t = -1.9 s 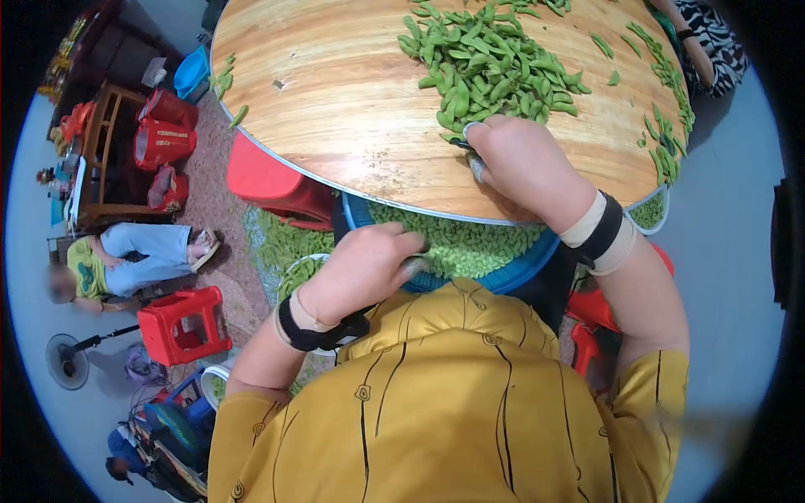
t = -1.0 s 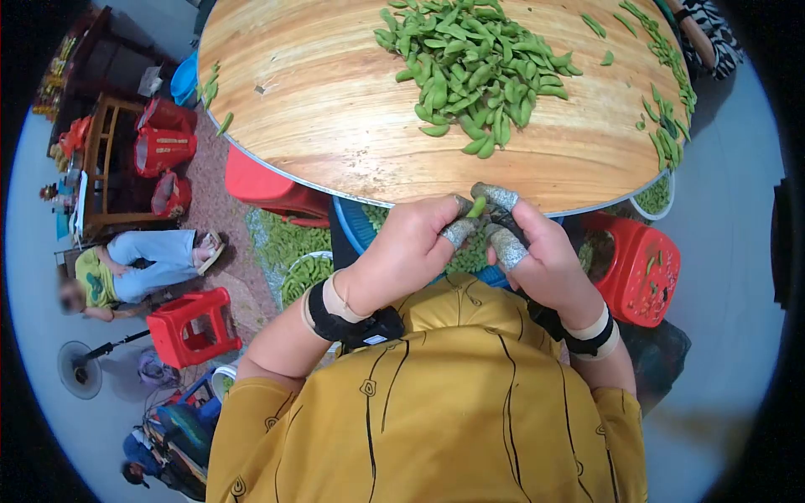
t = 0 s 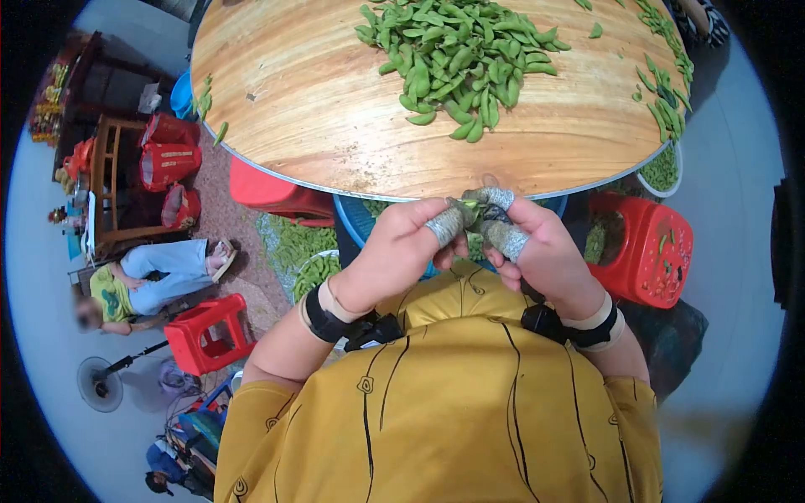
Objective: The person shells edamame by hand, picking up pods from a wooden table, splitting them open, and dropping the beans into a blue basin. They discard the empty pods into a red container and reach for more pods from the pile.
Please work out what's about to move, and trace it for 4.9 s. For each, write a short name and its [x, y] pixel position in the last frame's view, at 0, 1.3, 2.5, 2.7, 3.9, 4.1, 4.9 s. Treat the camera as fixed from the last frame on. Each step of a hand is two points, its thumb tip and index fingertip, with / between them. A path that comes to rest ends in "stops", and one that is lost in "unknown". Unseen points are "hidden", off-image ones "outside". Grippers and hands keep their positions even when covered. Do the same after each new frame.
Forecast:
small black knife: [496, 214] [492, 232] [508, 187] [510, 209] [470, 143] [475, 163] [499, 215]
green edamame pod: [463, 130] [463, 130] [479, 179] [477, 199] hidden hidden hidden
green edamame pod: [475, 132] [475, 132] [475, 132] [475, 132] hidden hidden [468, 206]
left hand: [457, 220]/[466, 233] [384, 282]/[379, 271] [464, 204]/[472, 200] [458, 216]/[459, 208] [352, 282]/[339, 270] [412, 238]/[409, 222] [448, 228]/[451, 220]
right hand: [491, 231]/[468, 213] [470, 255]/[475, 239] [508, 211]/[483, 170] [504, 226]/[481, 187] [480, 157]/[482, 150] [462, 181]/[461, 167] [497, 235]/[472, 198]

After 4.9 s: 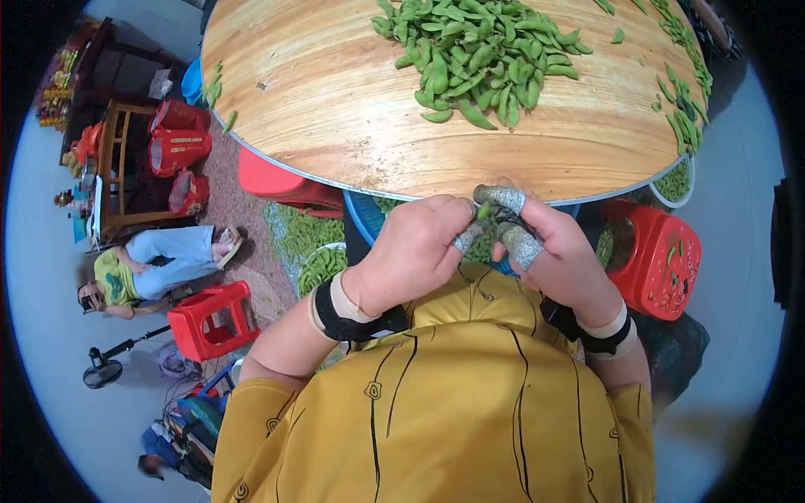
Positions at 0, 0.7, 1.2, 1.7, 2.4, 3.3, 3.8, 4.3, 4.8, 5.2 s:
small black knife: [513, 221] [506, 242] [488, 125] [509, 211] [514, 204] [510, 217] [511, 233] [492, 237] [452, 126] [470, 159]
green edamame pod: [483, 211] [487, 245] hidden hidden hidden hidden hidden hidden hidden hidden
green edamame pod: [475, 116] [475, 116] [475, 113] [482, 168] [486, 191] [476, 210] [473, 223] [470, 248] hidden hidden
green edamame pod: [438, 116] [438, 116] [438, 116] [438, 116] [438, 116] [438, 116] [438, 116] [438, 116] [432, 116] [441, 153]
left hand: [460, 231]/[464, 223] [464, 232]/[464, 256] [405, 256]/[402, 243] [470, 191]/[487, 191] [461, 210]/[467, 203] [458, 225]/[470, 232] [447, 254]/[468, 248] [442, 263]/[450, 253] [376, 238]/[377, 224] [413, 178]/[417, 151]
right hand: [510, 242]/[487, 203] [492, 256]/[498, 237] [499, 142]/[502, 124] [487, 231]/[481, 207] [515, 227]/[485, 189] [503, 242]/[482, 211] [502, 249]/[513, 225] [490, 248]/[499, 228] [454, 140]/[452, 124] [468, 168]/[463, 147]

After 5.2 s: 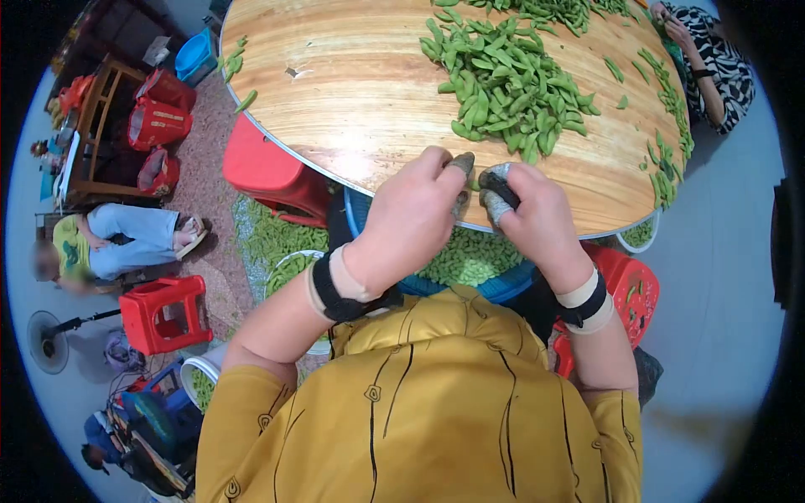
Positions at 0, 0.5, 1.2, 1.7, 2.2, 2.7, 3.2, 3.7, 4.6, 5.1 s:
small black knife: [499, 190] [528, 197] [531, 227] [535, 240] [524, 252] [513, 141] [540, 213] [564, 197] [558, 226] [556, 235]
green edamame pod: [473, 180] [490, 206] [504, 212] [510, 230] [500, 255] hidden hidden hidden hidden hidden
green edamame pod: hidden hidden hidden hidden hidden hidden hidden [528, 180] [535, 211] [533, 211]
left hand: [449, 199]/[458, 175] [468, 210]/[474, 197] [480, 228]/[492, 219] [498, 227]/[511, 229] [498, 255]/[497, 261] [414, 269]/[406, 254] [479, 177]/[488, 149] [492, 198]/[492, 183] [513, 232]/[526, 218] [523, 237]/[529, 229]
right hand: [496, 198]/[495, 179] [509, 213]/[505, 205] [530, 251]/[509, 213] [525, 256]/[512, 229] [514, 266]/[522, 251] [517, 149]/[525, 142] [535, 221]/[536, 204] [546, 199]/[537, 198] [556, 247]/[540, 207] [551, 256]/[537, 209]

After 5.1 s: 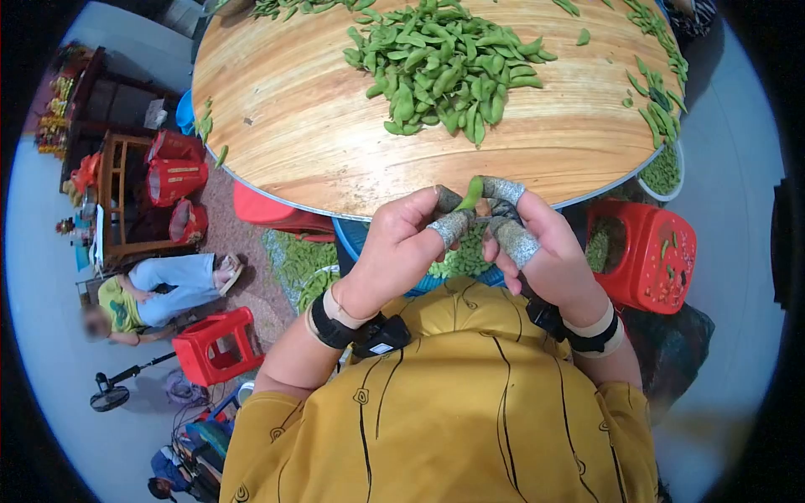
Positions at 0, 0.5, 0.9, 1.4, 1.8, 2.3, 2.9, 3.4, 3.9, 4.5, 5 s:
small black knife: [506, 213] [508, 216] [503, 222] [495, 223] [493, 221] [512, 227] [495, 243] [475, 248] [482, 244] [450, 76] [461, 165]
green edamame pod: [470, 194] [477, 199] [481, 216] [474, 219] [473, 213] [470, 224] [459, 272] [441, 245] [429, 261] hidden hidden
left hand: [461, 225]/[472, 214] [463, 232]/[476, 220] [462, 238]/[470, 220] [457, 238]/[465, 240] [457, 236]/[456, 227] [446, 253]/[467, 253] [414, 289]/[451, 289] [415, 257]/[429, 214] [385, 273]/[403, 249] [383, 284]/[381, 266] [424, 193]/[440, 187]
right hand: [503, 238]/[477, 189] [507, 246]/[479, 197] [502, 238]/[472, 210] [495, 234]/[466, 222] [497, 238]/[466, 212] [489, 232]/[482, 200] [479, 272]/[479, 251] [466, 258]/[471, 252] [460, 265]/[460, 263] [456, 91]/[462, 81] [445, 189]/[463, 164]

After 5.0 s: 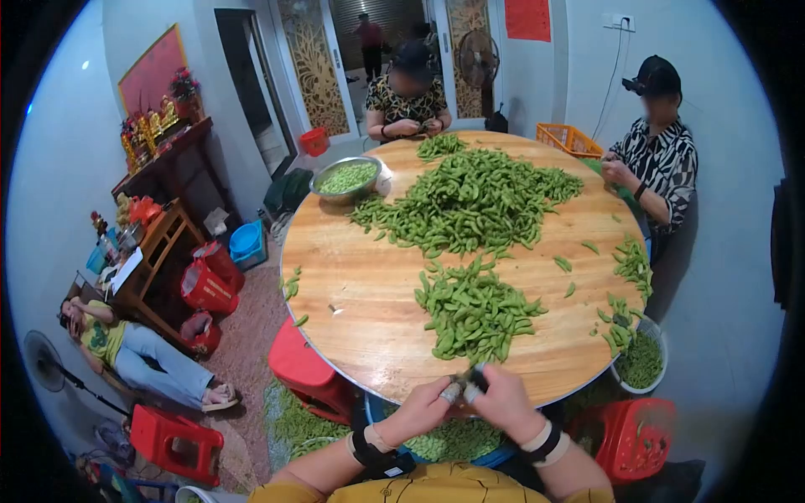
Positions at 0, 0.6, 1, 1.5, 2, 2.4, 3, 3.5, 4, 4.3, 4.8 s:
small black knife: [478, 379] [493, 395] [493, 403] [489, 404] [484, 410] [481, 412] [479, 430] [478, 430] [485, 430] [470, 437] [481, 353]
green edamame pod: [463, 379] [463, 388] [476, 396] [473, 399] [471, 410] [467, 409] [457, 427] [462, 435] [466, 430] [460, 445] hidden
left hand: [454, 391]/[462, 390] [460, 395]/[469, 392] [467, 408]/[468, 411] [460, 409]/[465, 407] [464, 421]/[466, 419] [461, 420]/[458, 416] [447, 436]/[445, 438] [455, 447]/[456, 446] [450, 451]/[453, 451] [438, 456]/[442, 450] [390, 448]/[385, 436]
right hand: [467, 390]/[479, 378] [490, 408]/[483, 386] [491, 416]/[478, 392] [487, 415]/[474, 395] [482, 421]/[468, 408] [480, 423]/[467, 411] [480, 438]/[483, 428] [466, 444]/[469, 443] [470, 444]/[474, 436] [472, 448]/[474, 438] [479, 360]/[488, 354]

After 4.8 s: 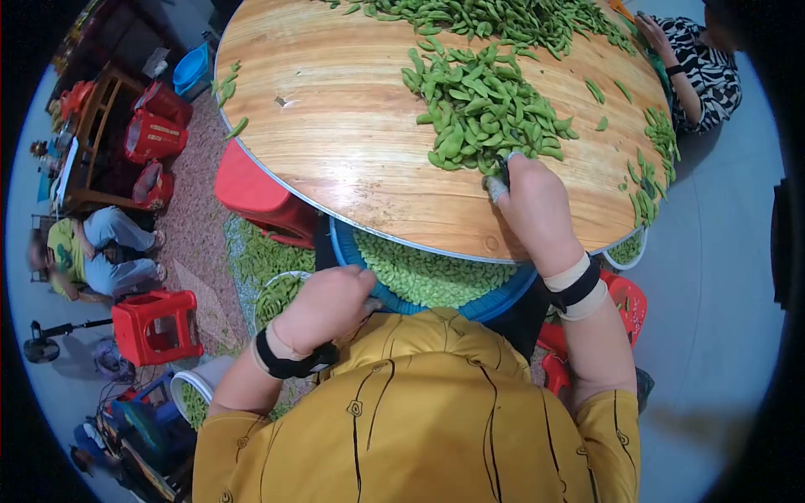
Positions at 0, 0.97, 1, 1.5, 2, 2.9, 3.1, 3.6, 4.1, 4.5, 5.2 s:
small black knife: [503, 172] [543, 208] [541, 208] [563, 222] [525, 255] [507, 261] [515, 273] [503, 275] [478, 283] [496, 268] [502, 208]
green edamame pod: hidden hidden hidden [519, 203] [507, 235] [488, 249] [484, 256] [474, 294] hidden hidden hidden
left hand: [369, 305]/[362, 287] [484, 218]/[489, 202] [484, 216]/[487, 202] [507, 213]/[518, 192] [488, 257]/[494, 259] [467, 266]/[471, 252] [465, 272]/[472, 270] [459, 295]/[464, 304] [447, 299]/[456, 295] [325, 304]/[332, 293] [413, 214]/[428, 192]
right hand: [498, 181]/[512, 175] [521, 213]/[520, 210] [520, 214]/[519, 210] [537, 231]/[535, 221] [524, 278]/[505, 237] [501, 281]/[485, 253] [503, 281]/[499, 254] [485, 295]/[491, 277] [476, 300]/[487, 285] [483, 284]/[492, 271] [485, 222]/[496, 216]

